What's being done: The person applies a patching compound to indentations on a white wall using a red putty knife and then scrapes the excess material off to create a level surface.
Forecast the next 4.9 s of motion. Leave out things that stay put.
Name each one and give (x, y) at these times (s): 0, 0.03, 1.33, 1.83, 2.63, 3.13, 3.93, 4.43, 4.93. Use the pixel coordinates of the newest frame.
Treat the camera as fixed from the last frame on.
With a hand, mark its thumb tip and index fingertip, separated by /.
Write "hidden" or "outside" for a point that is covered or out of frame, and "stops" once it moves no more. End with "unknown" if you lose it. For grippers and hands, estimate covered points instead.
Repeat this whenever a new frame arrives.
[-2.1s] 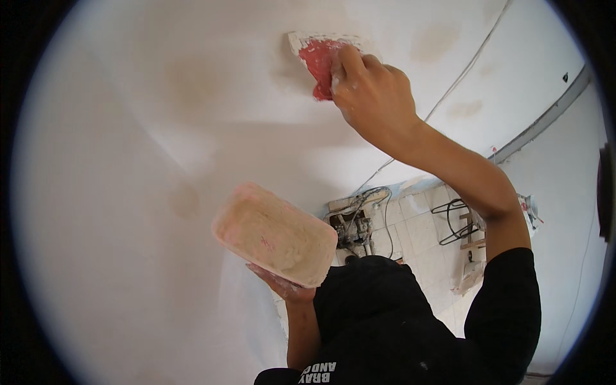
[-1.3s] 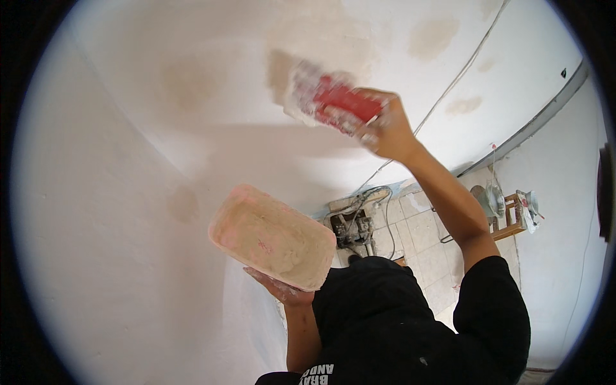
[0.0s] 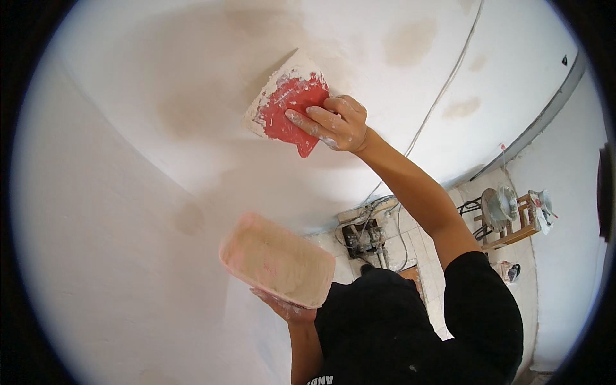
red putty knife: (291, 103) (289, 102) (286, 81) (331, 142) (354, 115) (343, 78) (311, 91) (396, 69) (265, 152)
pink plastic tub of patching compound: (278, 261) (277, 261) (279, 255) (276, 255) (277, 255) (275, 256) (249, 264) (253, 264) (235, 276)
left hand: (259, 291)/(257, 263) (257, 291)/(257, 264) (268, 290)/(256, 255) (311, 282)/(250, 280) (260, 298)/(249, 257) (245, 289)/(260, 253) (235, 297)/(226, 265) (234, 298)/(233, 260) (214, 322)/(218, 276)
right hand: (309, 122)/(290, 115) (309, 119)/(289, 112) (305, 114)/(297, 102) (342, 163)/(329, 144) (359, 146)/(356, 115) (342, 117)/(349, 71) (322, 122)/(304, 98) (391, 100)/(405, 56) (272, 186)/(258, 143)

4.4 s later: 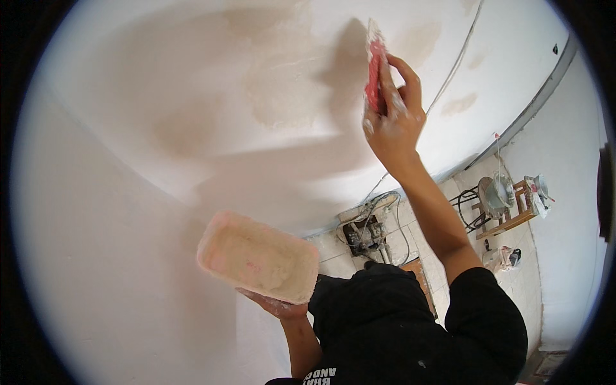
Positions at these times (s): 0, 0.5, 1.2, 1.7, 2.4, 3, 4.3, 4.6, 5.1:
red putty knife: (375, 67) (262, 153) (324, 130) (265, 118) (262, 168) (260, 158) (322, 55) (320, 73) (350, 52)
pink plastic tub of patching compound: (258, 258) (242, 271) (243, 263) (245, 260) (239, 257) (214, 276) (248, 259) (238, 255) (225, 253)
left hand: (242, 291)/(239, 256) (224, 316)/(226, 273) (228, 299)/(220, 266) (227, 296)/(229, 261) (228, 297)/(222, 261) (268, 309)/(225, 277) (252, 306)/(225, 269) (241, 301)/(219, 264) (214, 295)/(213, 253)
right hand: (374, 96)/(382, 55) (271, 184)/(254, 146) (340, 145)/(323, 124) (275, 150)/(271, 109) (271, 181)/(258, 161) (267, 172)/(257, 149) (323, 85)/(317, 53) (319, 105)/(312, 72) (340, 94)/(351, 49)

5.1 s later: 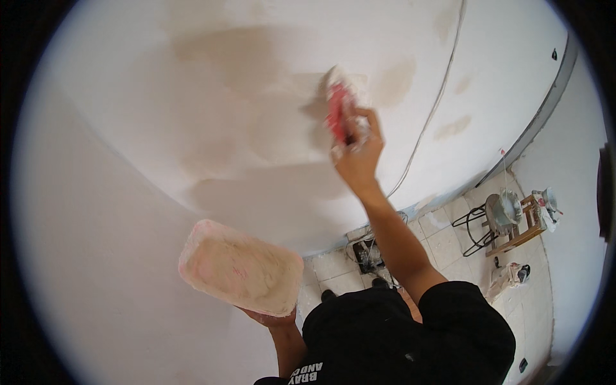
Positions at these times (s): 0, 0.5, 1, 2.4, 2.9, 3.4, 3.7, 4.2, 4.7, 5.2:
red putty knife: (340, 105) (334, 97) (306, 166) (280, 245) (356, 121) (340, 148) (343, 111) (304, 127) (315, 137) (249, 161)
pink plastic tub of patching compound: (242, 268) (232, 266) (232, 263) (234, 247) (236, 248) (234, 248) (237, 248) (222, 258) (220, 262) (218, 266)
left hand: (231, 300)/(231, 267) (256, 297)/(222, 270) (227, 299)/(217, 267) (223, 289)/(221, 261) (224, 276)/(218, 246) (224, 282)/(214, 248) (229, 283)/(216, 251) (224, 296)/(201, 268) unknown
right hand: (333, 141)/(340, 103) (330, 139)/(329, 98) (310, 185)/(296, 166) (282, 240)/(282, 231) (364, 148)/(365, 130) (348, 170)/(342, 150) (341, 147)/(343, 120) (304, 153)/(298, 132) (322, 158)/(310, 135) (256, 186)/(240, 159)

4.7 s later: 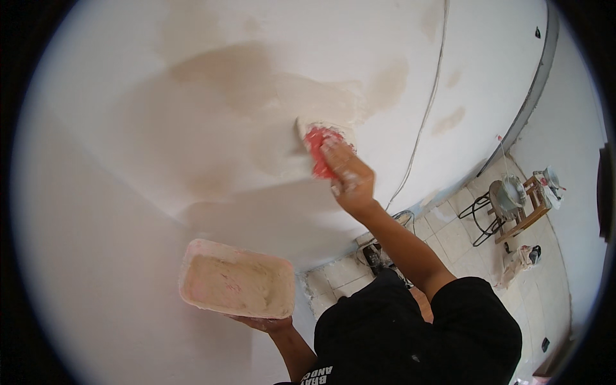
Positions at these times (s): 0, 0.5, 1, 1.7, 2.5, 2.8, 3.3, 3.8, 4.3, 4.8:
red putty knife: (324, 146) (258, 177) (281, 128) (250, 187) (307, 155) (361, 116) (378, 104) (360, 100) (386, 111) (337, 150)
pink plastic tub of patching compound: (237, 283) (235, 287) (233, 291) (234, 294) (236, 290) (244, 287) (253, 282) (271, 281) (298, 271) (297, 260)
right hand: (333, 167)/(319, 145) (268, 202)/(250, 176) (285, 153)/(267, 139) (265, 205)/(241, 184) (315, 181)/(307, 148) (355, 143)/(359, 114) (370, 133)/(379, 103) (362, 131)/(357, 105) (381, 143)/(389, 107) (346, 175)/(341, 140)

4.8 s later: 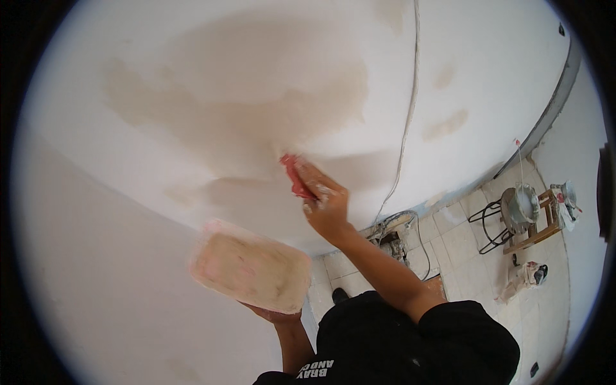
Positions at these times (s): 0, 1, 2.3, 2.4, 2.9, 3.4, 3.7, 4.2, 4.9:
red putty knife: (294, 171) (298, 172) (299, 147) (301, 133) (318, 150) (296, 178) (295, 96) (316, 147) (362, 89)
pink plastic tub of patching compound: (250, 268) (235, 250) (234, 261) (235, 260) (234, 260) (236, 261) stops
left hand: (249, 299)/(238, 265) (220, 277)/(223, 245) (245, 285)/(221, 262) (246, 285)/(221, 262) (232, 290)/(220, 258) (253, 287)/(221, 261) (250, 287)/(221, 263) (236, 285)/(219, 259) (235, 287)/(226, 256)
right hand: (306, 194)/(295, 164) (310, 193)/(298, 165) (305, 175)/(294, 144) (307, 164)/(297, 132) (330, 175)/(316, 148) (305, 197)/(288, 177) (306, 126)/(291, 90) (328, 175)/(316, 145) (363, 126)/(368, 83)

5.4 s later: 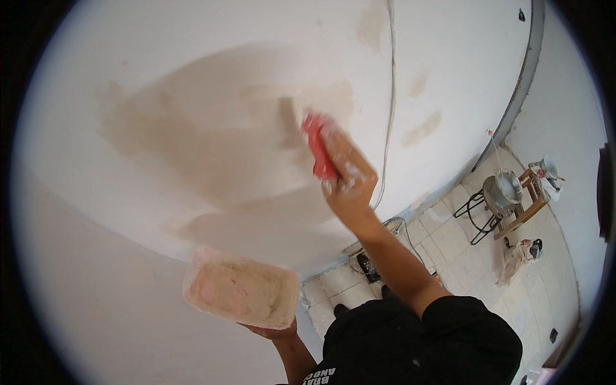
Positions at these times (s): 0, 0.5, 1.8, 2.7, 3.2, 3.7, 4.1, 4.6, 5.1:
red putty knife: (319, 141) (330, 141) (305, 177) (322, 126) (319, 128) (373, 119) (299, 118) (283, 128) (269, 170)
left hand: (265, 315)/(227, 296) (256, 318)/(226, 296) (240, 312)/(243, 280) (237, 323)/(233, 289) (235, 321)/(234, 288) (243, 326)/(237, 293) (238, 327)/(233, 295) (239, 325)/(234, 294) (233, 325)/(234, 291)
right hand: (321, 167)/(320, 132) (334, 165)/(331, 130) (316, 197)/(306, 179) (323, 132)/(320, 125) (322, 134)/(332, 124) (375, 129)/(377, 127) (299, 133)/(295, 128) (293, 155)/(279, 133) (278, 194)/(270, 176)

